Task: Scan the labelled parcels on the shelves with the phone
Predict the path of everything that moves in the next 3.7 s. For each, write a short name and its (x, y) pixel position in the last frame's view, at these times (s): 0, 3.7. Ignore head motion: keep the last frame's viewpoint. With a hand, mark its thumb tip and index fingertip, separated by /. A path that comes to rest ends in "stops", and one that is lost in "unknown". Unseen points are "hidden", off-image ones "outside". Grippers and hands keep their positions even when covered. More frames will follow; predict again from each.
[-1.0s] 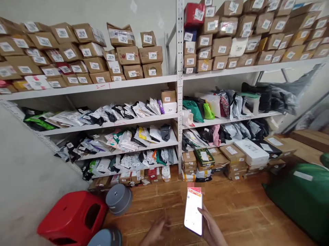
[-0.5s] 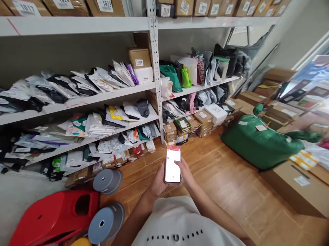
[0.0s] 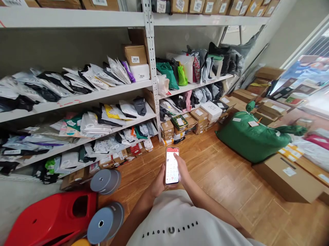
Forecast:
smartphone: (172, 165) (166, 170)
left hand: (164, 164)/(171, 161) (163, 187)/(164, 164)
right hand: (173, 154)/(172, 160) (172, 174)/(166, 167)

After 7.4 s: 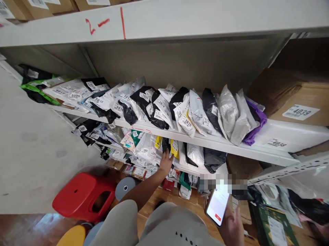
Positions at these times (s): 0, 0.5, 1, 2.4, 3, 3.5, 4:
smartphone: hidden (186, 183) (161, 151) (171, 150) (170, 153) (169, 158) (165, 151)
left hand: (169, 160)/(174, 154) (162, 147)/(159, 138) unknown

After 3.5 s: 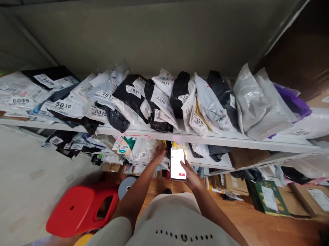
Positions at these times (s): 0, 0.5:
smartphone: (178, 164) (170, 155)
right hand: (181, 161)/(180, 158) (176, 151)/(170, 150)

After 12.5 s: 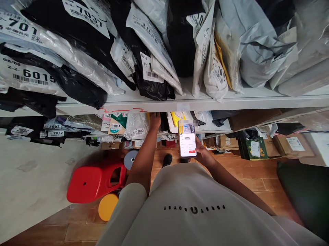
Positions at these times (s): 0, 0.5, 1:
smartphone: (187, 139) (195, 140) (191, 139)
left hand: (159, 112)/(159, 112) (167, 118)/(165, 113) (161, 118)/(162, 113)
right hand: (194, 150)/(188, 135) (201, 152)/(196, 136) (198, 150)/(192, 136)

